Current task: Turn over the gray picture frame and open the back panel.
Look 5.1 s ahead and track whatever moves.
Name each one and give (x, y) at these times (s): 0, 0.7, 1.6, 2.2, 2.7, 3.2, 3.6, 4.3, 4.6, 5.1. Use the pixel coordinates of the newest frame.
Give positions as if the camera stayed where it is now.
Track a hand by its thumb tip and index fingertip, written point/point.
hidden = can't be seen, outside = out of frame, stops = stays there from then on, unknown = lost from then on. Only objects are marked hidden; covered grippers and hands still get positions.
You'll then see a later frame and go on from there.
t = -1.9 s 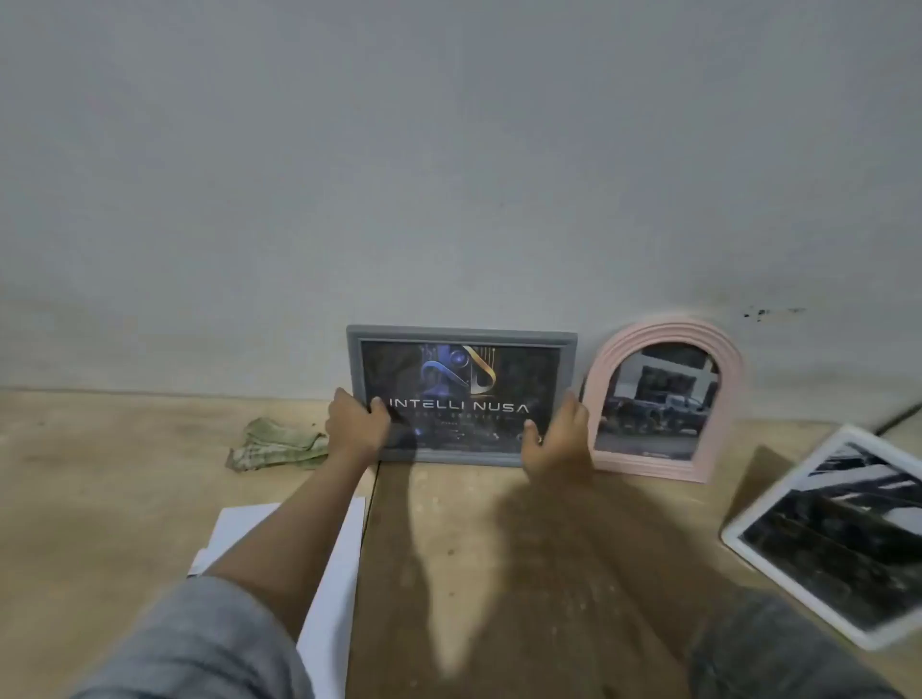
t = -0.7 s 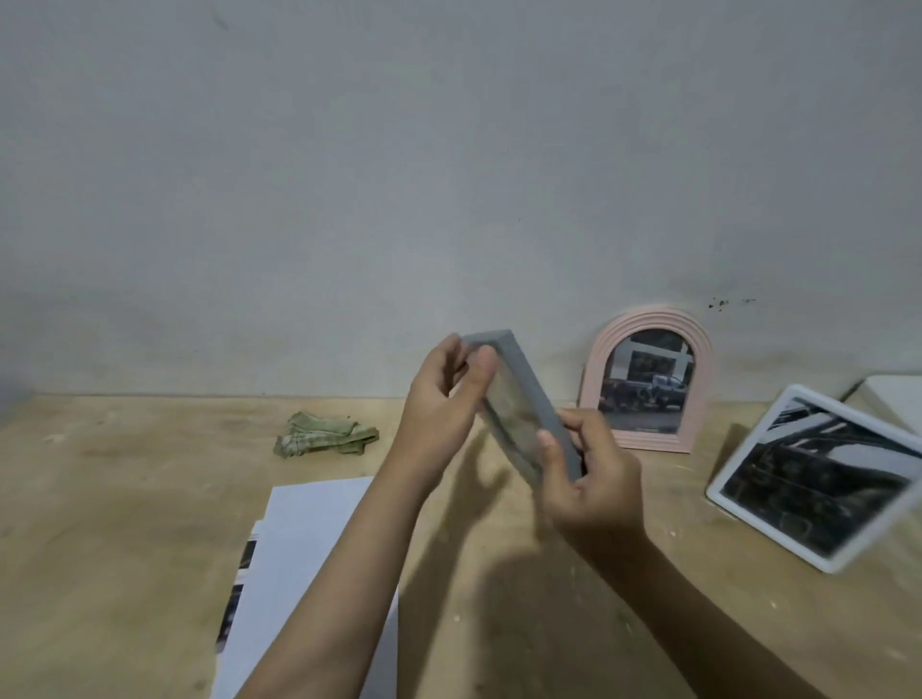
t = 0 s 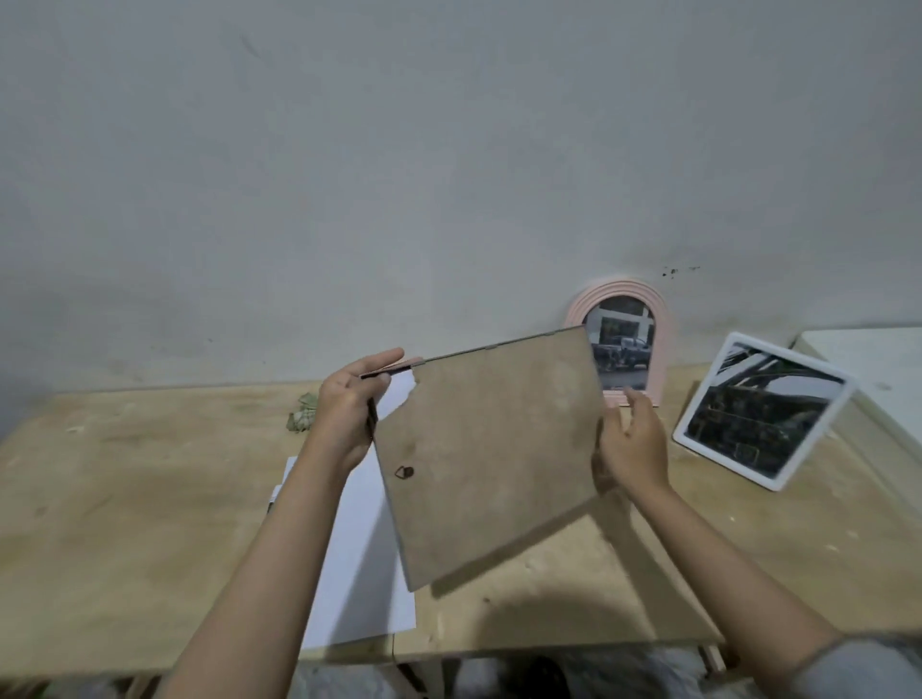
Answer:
gray picture frame: (490, 454) (530, 500) (532, 512) stops
brown back panel: (493, 454) (533, 499) (536, 518) (536, 518) (535, 521) (530, 522) (535, 520) (533, 516) (537, 514) (532, 486)
left hand: (386, 385)/(401, 359) (457, 490)/(444, 495) (491, 554)/(431, 511) (491, 572)/(417, 538) (483, 584)/(417, 539) (486, 578)/(416, 539) (492, 586)/(423, 549) (491, 583)/(424, 542) (490, 588)/(433, 552) (481, 558)/(428, 517)
right hand: (611, 404)/(617, 391) (642, 458)/(634, 483) (521, 515)/(539, 469) (440, 521)/(438, 466) (440, 522)/(437, 468) (440, 511)/(439, 468) (439, 504)/(439, 465) (592, 512)/(622, 502) (611, 519)/(633, 501) (603, 494)/(640, 472)

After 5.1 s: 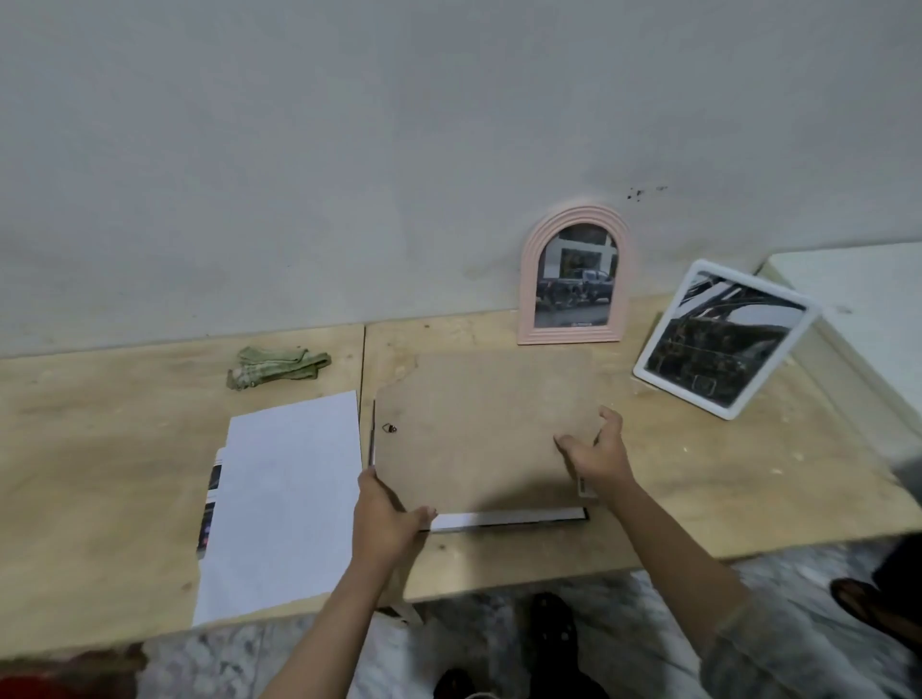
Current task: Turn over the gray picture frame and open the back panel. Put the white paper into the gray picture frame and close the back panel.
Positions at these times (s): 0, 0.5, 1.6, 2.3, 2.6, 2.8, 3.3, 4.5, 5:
brown back panel: (487, 432) (641, 484) (725, 493) stops
dark logo print with white back: hidden (439, 463) (439, 463) (476, 470) (477, 472) (474, 472) (477, 459) (87, 527) (94, 520)
left hand: (433, 508)/(379, 470) (561, 512)/(545, 503) (621, 520)/(583, 501) (439, 474)/(392, 438) (442, 477)/(394, 438) (443, 475)/(385, 435) (396, 446)/(387, 458) (11, 613)/outside (73, 586)/outside
right hand: (559, 437)/(597, 412) (722, 500)/(766, 490) (669, 497)/(672, 459) (527, 449)/(547, 402) (526, 452)/(543, 402) (533, 449)/(550, 403) (562, 421)/(563, 425) (127, 427)/(117, 426) (91, 495)/(95, 438)

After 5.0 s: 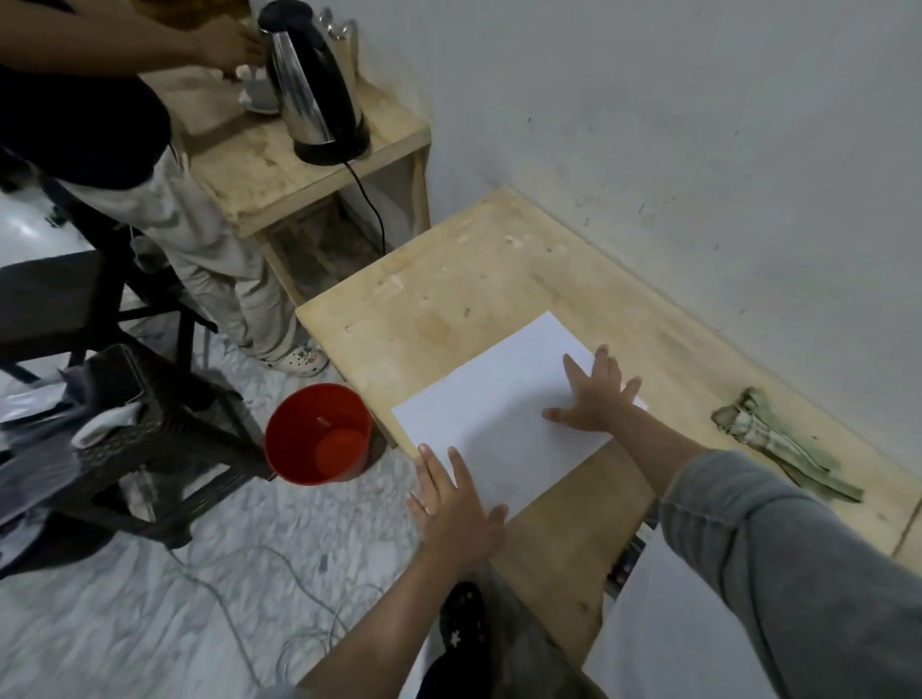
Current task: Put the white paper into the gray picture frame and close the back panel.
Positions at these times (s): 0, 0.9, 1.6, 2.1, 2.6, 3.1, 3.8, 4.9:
white paper with blue logo: (677, 627) (716, 628) (737, 631) (800, 600) outside outside outside outside
left hand: (506, 499)/(447, 445) (656, 676)/(588, 622) (628, 645)/(643, 659) (649, 570)/(648, 590) outside outside outside outside
right hand: (542, 412)/(568, 356) (759, 584)/(792, 513) (766, 587)/(799, 511) outside outside outside outside outside

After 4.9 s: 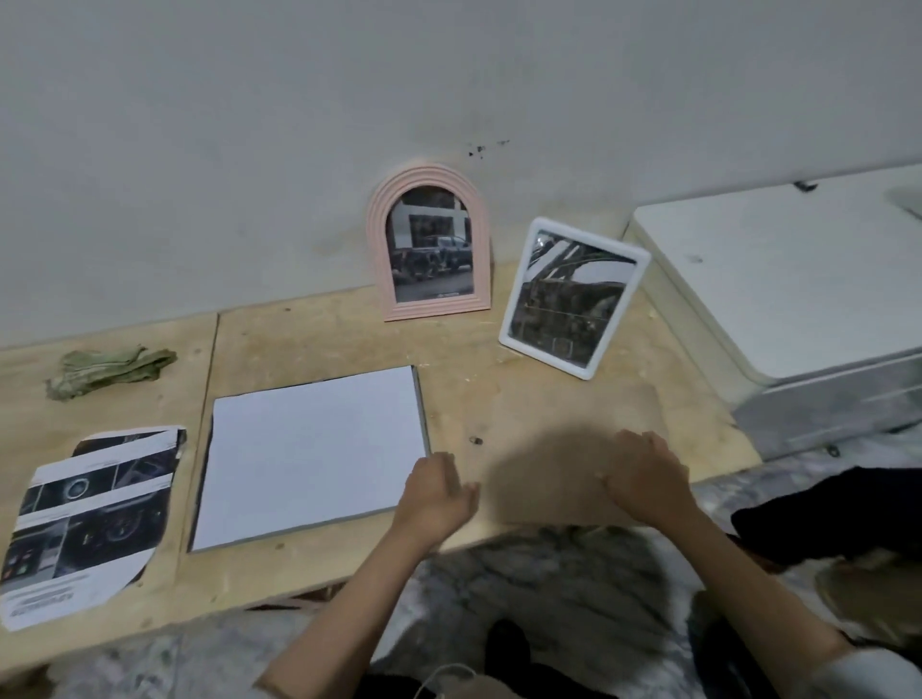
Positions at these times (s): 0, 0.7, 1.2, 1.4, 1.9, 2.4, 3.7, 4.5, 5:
brown back panel: (565, 454) (610, 460) (457, 457) (359, 454) (286, 440) (279, 436) (303, 427) (306, 422) (306, 417)
left hand: (479, 483)/(455, 477) (509, 476)/(485, 473) (365, 489)/(343, 490) (294, 485)/(272, 493) (251, 488)/(226, 496) (236, 486)/(218, 482) (257, 510)/(252, 453) (264, 496)/(266, 431) (262, 494)/(268, 424)
right hand: (597, 472)/(619, 440) (639, 474)/(679, 470) (515, 449)/(549, 442) (438, 442)/(476, 430) (379, 460)/(416, 444) (378, 460)/(413, 431) (403, 457)/(435, 407) (420, 463)/(437, 408) (421, 464)/(435, 410)

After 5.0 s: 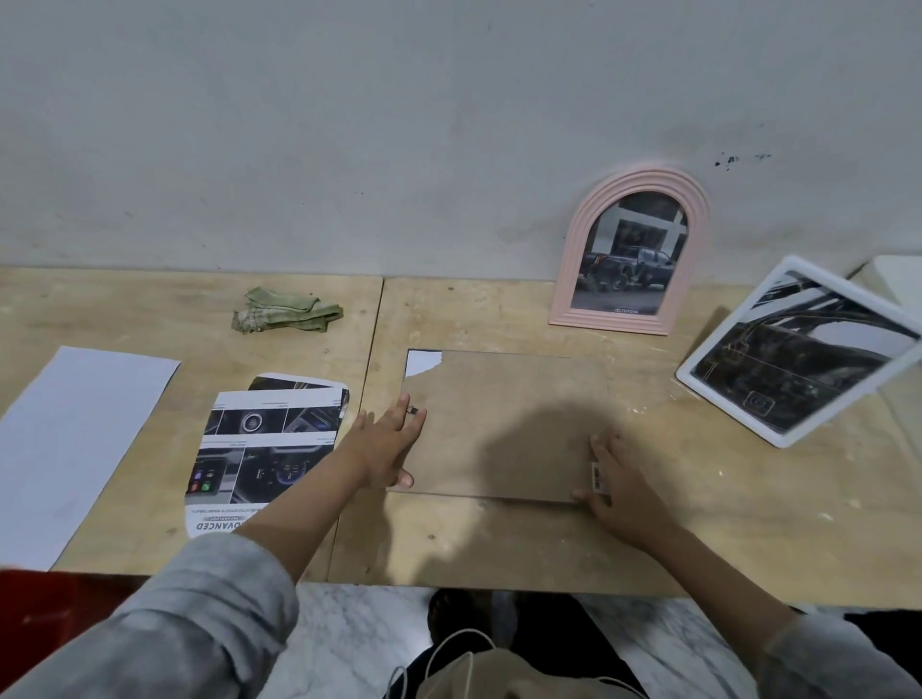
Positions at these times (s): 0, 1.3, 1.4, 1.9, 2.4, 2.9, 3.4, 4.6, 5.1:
left hand: (410, 475)/(423, 406) (478, 487)/(476, 429) (480, 489)/(477, 429) (492, 490)/(503, 438) (496, 434)/(481, 394) (504, 410)/(478, 358) (495, 405)/(467, 361) (467, 438)/(438, 404) (457, 490)/(420, 462)
right hand: (574, 489)/(594, 434) (546, 498)/(563, 431) (544, 500)/(566, 428) (521, 495)/(523, 442) (536, 433)/(551, 392) (536, 411)/(560, 375) (540, 405)/(563, 376) (548, 426)/(571, 394) (500, 441)/(502, 422)

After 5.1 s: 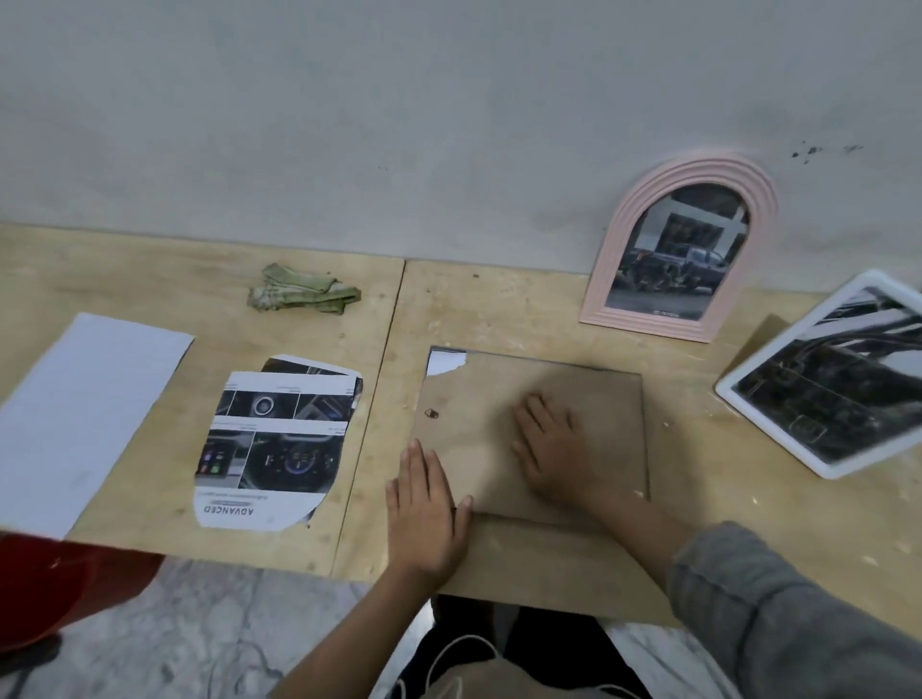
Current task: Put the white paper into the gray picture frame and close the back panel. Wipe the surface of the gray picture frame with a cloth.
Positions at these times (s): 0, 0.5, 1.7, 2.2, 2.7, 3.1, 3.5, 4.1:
gray picture frame: (529, 435) (529, 435) (540, 441) (537, 396) (555, 279) (527, 327) (511, 372) (264, 393)
brown back panel: (529, 437) (536, 438) (537, 439) (533, 395) hidden hidden hidden hidden
white paper with blue logo: hidden hidden hidden hidden (539, 274) (513, 321) (504, 368) (272, 394)
left hand: (468, 497)/(430, 461) (437, 490)/(418, 490) (443, 455)/(421, 462) (434, 417)/(424, 401) (539, 385)/(544, 324) (636, 437)/(598, 380) (346, 397)/(304, 413) (134, 426)/(166, 431)
right hand: (516, 447)/(519, 424) (453, 470)/(426, 421) (604, 489)/(634, 446) (600, 412)/(616, 396) (565, 253)/(523, 285) (620, 297)/(601, 303) (630, 307)/(611, 293) (380, 309)/(369, 314)

